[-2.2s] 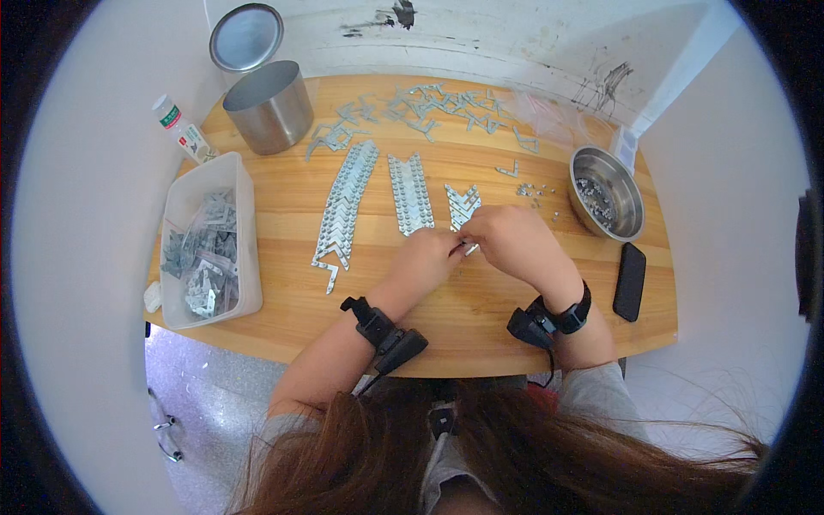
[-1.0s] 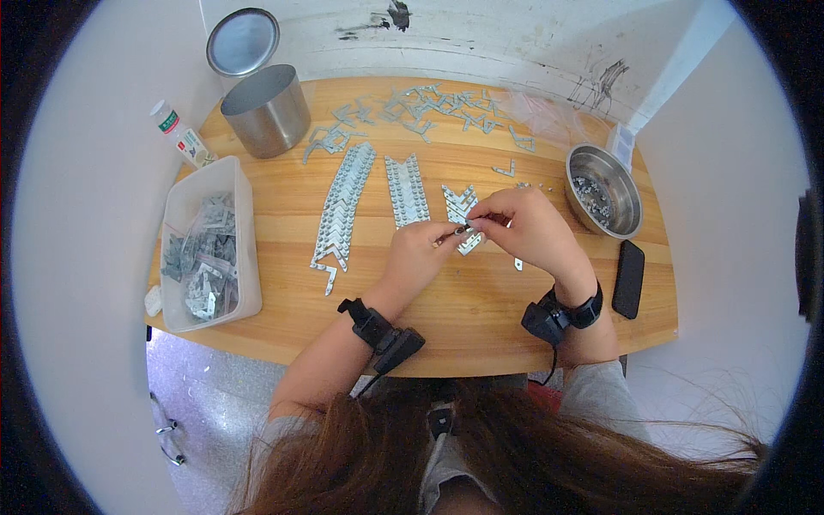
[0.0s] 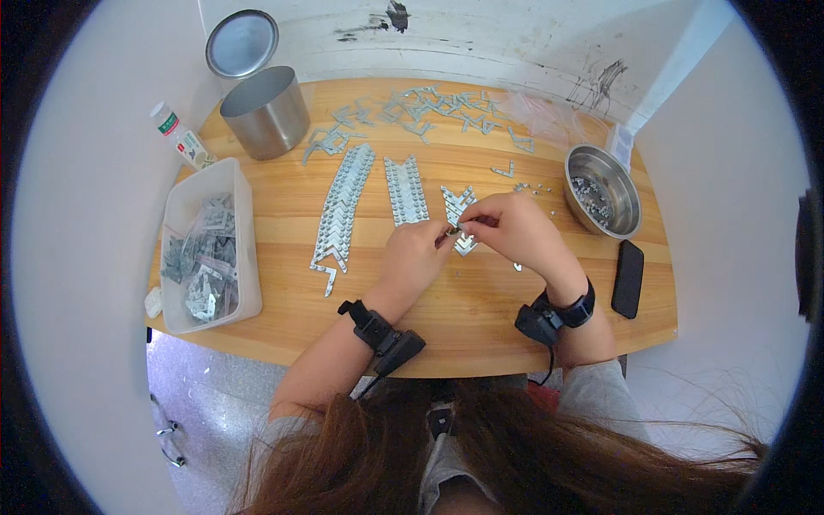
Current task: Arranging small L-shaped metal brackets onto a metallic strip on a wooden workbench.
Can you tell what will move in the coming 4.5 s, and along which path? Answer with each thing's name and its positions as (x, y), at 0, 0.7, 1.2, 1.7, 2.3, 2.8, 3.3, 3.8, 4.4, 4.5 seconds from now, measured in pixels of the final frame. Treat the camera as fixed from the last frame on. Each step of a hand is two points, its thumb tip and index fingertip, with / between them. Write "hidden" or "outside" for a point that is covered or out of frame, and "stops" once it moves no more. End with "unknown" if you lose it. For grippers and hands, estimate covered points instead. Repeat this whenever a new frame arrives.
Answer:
small dark screwdriver bit: (456, 229) (491, 186) (486, 229) (456, 191) (453, 191) (452, 193) (452, 193) (450, 193) (520, 214) (522, 216)
left hand: (457, 235)/(446, 234) (477, 269)/(478, 256) (440, 234)/(443, 217) (473, 254)/(470, 217) (477, 253)/(471, 217) (479, 254)/(470, 218) (478, 254)/(471, 218) (478, 256)/(471, 219) (448, 240)/(458, 215) (444, 237)/(453, 214)
right hand: (469, 228)/(466, 221) (506, 184)/(501, 180) (496, 227)/(496, 224) (461, 187)/(459, 182) (460, 185)/(457, 180) (452, 187)/(461, 188) (446, 190)/(456, 186) (448, 188)/(460, 186) (529, 205)/(526, 201) (526, 207)/(524, 201)

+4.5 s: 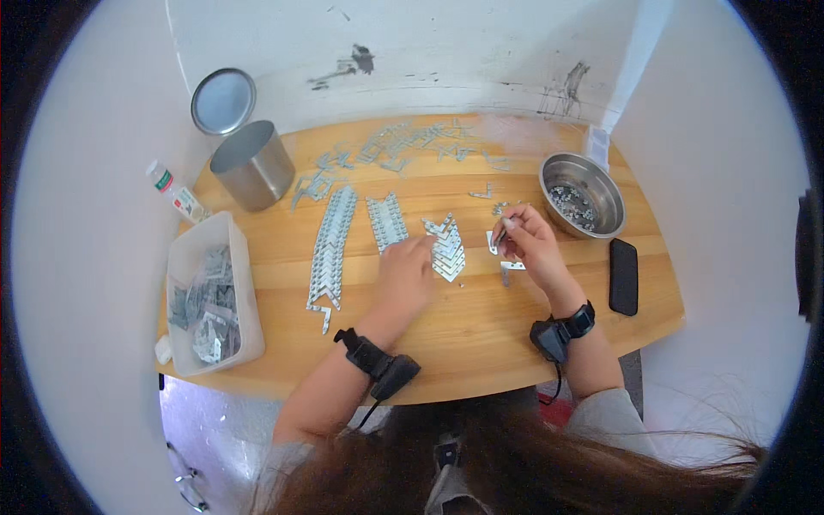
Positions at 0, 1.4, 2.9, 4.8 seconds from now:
small dark screwdriver bit: (502, 233) (458, 263) (455, 221) (504, 196)
left hand: (431, 264)/(437, 242) (441, 272)/(443, 265) (451, 284)/(450, 251) (449, 282)/(449, 251)
right hand: (505, 224)/(502, 218) (469, 262)/(467, 260) (458, 215)/(459, 211) (500, 185)/(503, 184)

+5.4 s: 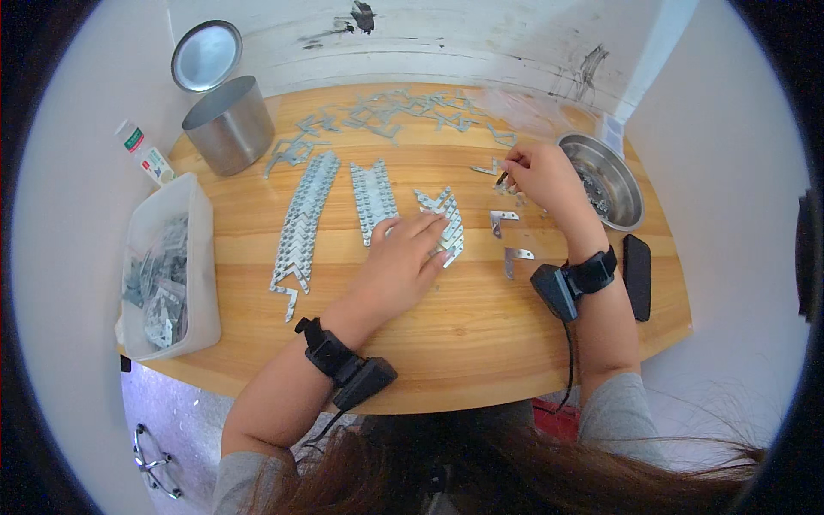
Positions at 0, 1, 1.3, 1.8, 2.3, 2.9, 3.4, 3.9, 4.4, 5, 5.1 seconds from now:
small dark screwdriver bit: (502, 178) (434, 238) (433, 240) (458, 193) (441, 205) (441, 212) (437, 220) (437, 225) (453, 201) stops
left hand: (440, 258)/(444, 223) (434, 245)/(425, 247) (437, 251)/(424, 254) (433, 251)/(431, 214) (432, 238)/(420, 218) (431, 231)/(428, 220) (431, 236)/(426, 232) (435, 245)/(431, 231) (443, 271)/(440, 228) unknown
right hand: (502, 166)/(507, 167) (449, 232)/(447, 227) (446, 241)/(443, 231) (464, 186)/(465, 182) (444, 196)/(444, 197) (444, 202)/(443, 204) (449, 214)/(442, 209) (457, 222)/(446, 214) (462, 195)/(460, 192) stops

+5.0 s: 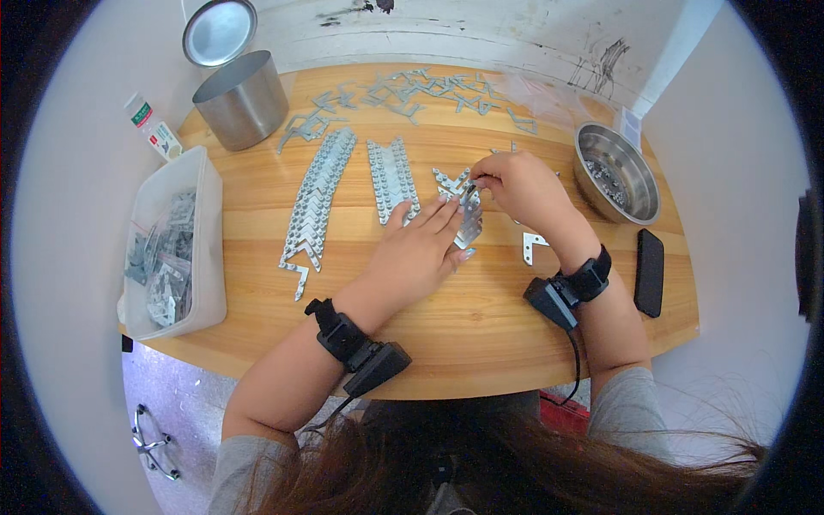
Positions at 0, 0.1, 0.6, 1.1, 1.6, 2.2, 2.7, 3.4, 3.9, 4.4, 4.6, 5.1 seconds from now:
small dark screwdriver bit: (472, 185) (475, 186) (472, 183) (472, 187) (482, 182) (477, 192) (468, 201) (465, 213) (462, 185) stops
right hand: (483, 183)/(478, 178) (485, 183)/(480, 178) (470, 182)/(483, 179) (477, 177)/(480, 173) (480, 174)/(483, 173) (479, 181)/(484, 183) (471, 187)/(476, 191) (474, 205)/(470, 202) (467, 177)/(467, 177) (463, 184)/(462, 178) (452, 183)/(457, 179) (455, 180)/(469, 180)

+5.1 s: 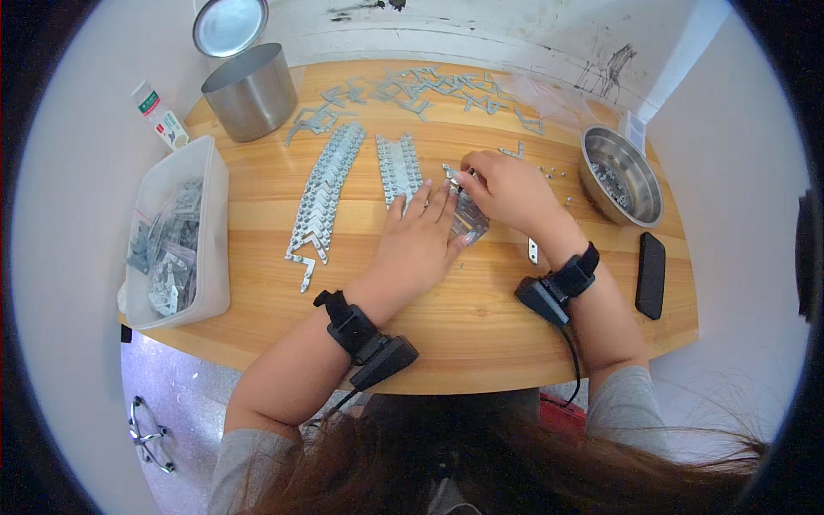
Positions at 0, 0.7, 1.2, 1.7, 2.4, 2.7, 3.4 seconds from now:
small dark screwdriver bit: (462, 183) (458, 178) (459, 175) (512, 142) (509, 167) (480, 181) (469, 197)
left hand: (458, 238)/(446, 195) (456, 239)/(446, 194) (456, 239)/(447, 194) (458, 238)/(446, 194) (462, 224)/(452, 184) (464, 218)/(456, 190) (467, 213)/(457, 212)
right hand: (460, 177)/(473, 178) (466, 177)/(472, 174) (464, 173)/(462, 168) (512, 138)/(520, 140) (516, 154)/(521, 159) (489, 164)/(494, 170) (483, 185)/(488, 185)

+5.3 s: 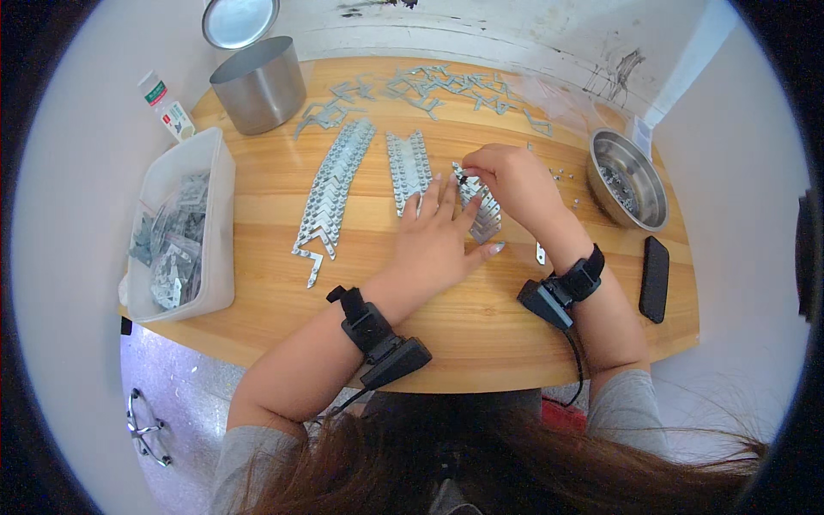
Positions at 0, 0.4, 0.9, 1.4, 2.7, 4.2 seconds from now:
small dark screwdriver bit: (465, 178) (467, 176) (462, 179) (463, 178) (544, 163) (492, 189)
left hand: (493, 247)/(476, 196) (494, 248)/(476, 196) (494, 247)/(475, 196) (495, 247)/(474, 198) (486, 244)/(470, 192) (481, 207)/(481, 195)
right hand: (476, 174)/(469, 168) (484, 172)/(475, 166) (473, 176)/(469, 171) (467, 172)/(472, 166) (552, 158)/(553, 155) (506, 177)/(506, 177)

